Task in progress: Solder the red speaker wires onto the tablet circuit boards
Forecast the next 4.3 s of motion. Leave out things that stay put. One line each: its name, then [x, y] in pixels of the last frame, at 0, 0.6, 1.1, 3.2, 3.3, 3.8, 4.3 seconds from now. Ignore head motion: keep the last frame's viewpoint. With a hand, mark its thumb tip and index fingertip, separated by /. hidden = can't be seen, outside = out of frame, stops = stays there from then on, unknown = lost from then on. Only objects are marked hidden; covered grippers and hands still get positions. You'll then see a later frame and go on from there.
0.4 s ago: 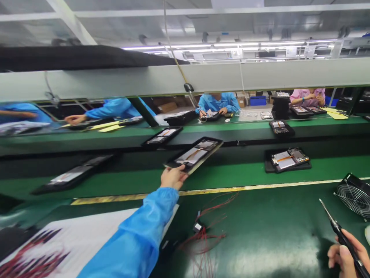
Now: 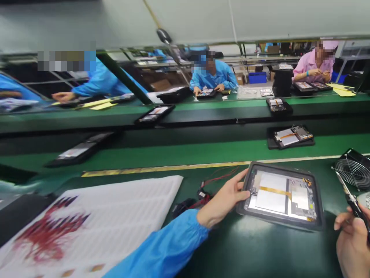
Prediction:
soldering iron: [351, 201] [352, 214] [328, 233] [357, 277] [357, 277] [354, 274] hidden
open tablet in black foam tray: [281, 195] [294, 207] stops
left hand: [253, 194]/[252, 169] [275, 205]/[282, 199] [305, 222]/[306, 228] [295, 219]/[299, 228] stops
right hand: [355, 216]/[359, 209] [347, 219]/[350, 209] [314, 232]/[318, 217] outside/[358, 275] outside/[356, 274] outside/[355, 273] unknown

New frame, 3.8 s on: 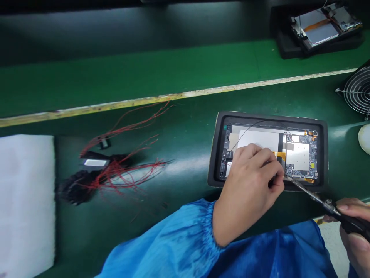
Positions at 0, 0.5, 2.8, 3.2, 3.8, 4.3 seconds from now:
soldering iron: [339, 215] hidden hidden [357, 177] [357, 176] [326, 182]
small speaker with red wires: [95, 162] [95, 162] [63, 182] [226, 162] hidden hidden
left hand: [275, 170]/[278, 180] [276, 169]/[279, 178] [59, 170]/[79, 160] [207, 140]/[219, 140] [277, 171]/[289, 165] [289, 174]/[293, 184]

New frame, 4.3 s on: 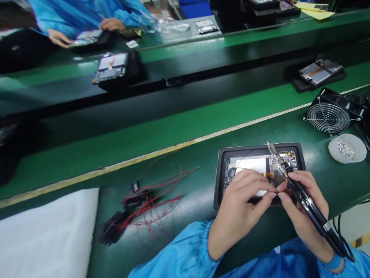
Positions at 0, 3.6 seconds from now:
soldering iron: [298, 190] [325, 196]
left hand: [272, 189]/[275, 196] [267, 180]/[268, 189]
right hand: [283, 191]/[287, 179] [344, 213]/[334, 200]

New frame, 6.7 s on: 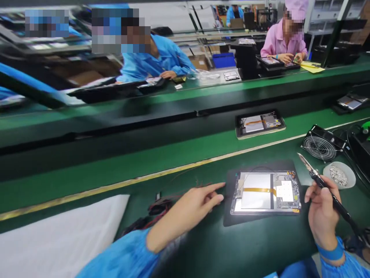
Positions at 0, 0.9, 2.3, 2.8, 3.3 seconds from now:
soldering iron: [321, 184] [338, 205] [316, 215] [324, 234] [324, 236]
left hand: [225, 197]/[229, 188] [257, 242]/[268, 249] [271, 208]/[275, 216] [269, 205]/[273, 213] [269, 205]/[273, 213]
right hand: [322, 186]/[319, 179] [344, 216]/[339, 203] [308, 230]/[310, 213] [333, 249]/[327, 238] [334, 250]/[328, 237]

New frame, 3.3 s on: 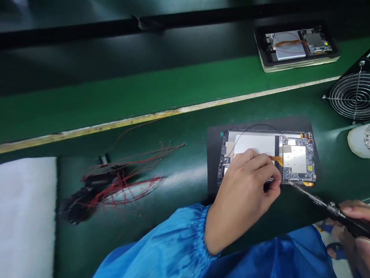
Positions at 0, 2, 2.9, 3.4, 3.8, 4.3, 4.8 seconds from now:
soldering iron: [340, 214] [338, 215] hidden hidden hidden [353, 167] [356, 175]
left hand: [272, 175]/[277, 186] [272, 174]/[275, 186] [145, 168]/[163, 166] [102, 180]/[103, 175] unknown

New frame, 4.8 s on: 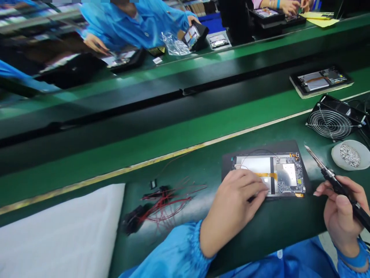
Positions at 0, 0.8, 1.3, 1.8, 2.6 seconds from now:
soldering iron: [335, 184] [296, 187] [295, 189] [333, 213] [326, 211]
left hand: [265, 188]/[268, 192] [268, 184]/[271, 194] [272, 190]/[275, 198] [271, 181]/[272, 189] [269, 182]/[272, 191]
right hand: [337, 194]/[337, 181] [285, 192]/[288, 179] [289, 195]/[291, 183] [341, 236]/[337, 217] [334, 231]/[329, 214]

